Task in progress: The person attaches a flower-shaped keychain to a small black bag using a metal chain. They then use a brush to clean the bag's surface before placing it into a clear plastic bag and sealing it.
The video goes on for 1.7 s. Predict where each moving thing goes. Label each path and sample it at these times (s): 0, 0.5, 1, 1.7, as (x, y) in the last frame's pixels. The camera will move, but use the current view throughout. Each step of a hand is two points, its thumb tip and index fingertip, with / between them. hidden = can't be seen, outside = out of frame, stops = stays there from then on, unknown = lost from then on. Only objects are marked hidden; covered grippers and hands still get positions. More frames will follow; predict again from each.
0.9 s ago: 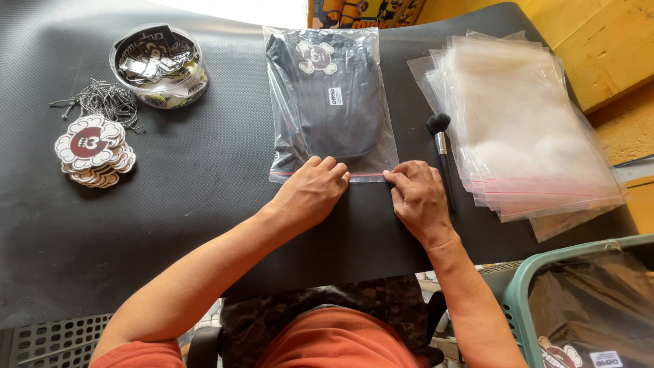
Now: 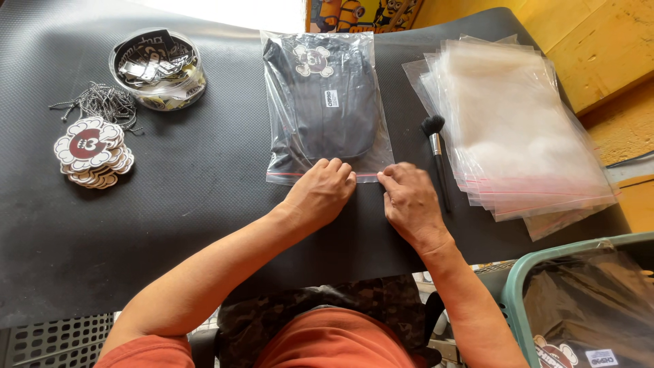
right hand: (388, 189)/(378, 177) (384, 193)/(370, 178) (390, 166)/(402, 152) (395, 171)/(393, 157)

